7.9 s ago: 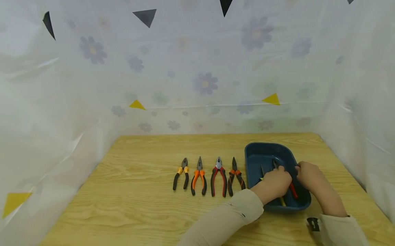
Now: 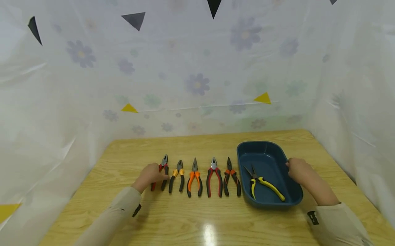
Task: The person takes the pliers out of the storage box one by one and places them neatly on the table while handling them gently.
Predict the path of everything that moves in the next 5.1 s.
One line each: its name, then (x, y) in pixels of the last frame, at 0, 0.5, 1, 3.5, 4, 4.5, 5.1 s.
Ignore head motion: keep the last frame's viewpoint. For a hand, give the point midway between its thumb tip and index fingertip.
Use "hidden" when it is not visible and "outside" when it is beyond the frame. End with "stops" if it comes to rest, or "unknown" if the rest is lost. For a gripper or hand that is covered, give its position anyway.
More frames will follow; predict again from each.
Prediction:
left hand: (166, 177) (166, 179) (166, 179) (274, 184) (277, 188) (281, 180) (284, 186)

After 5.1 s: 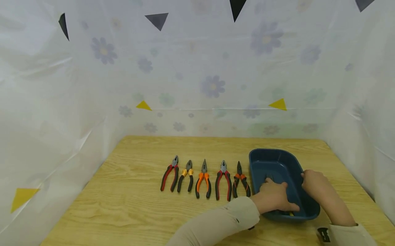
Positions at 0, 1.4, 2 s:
yellow and black needle-nose pliers: (273, 189) (283, 187) hidden
left hand: (296, 196) (291, 181) unknown

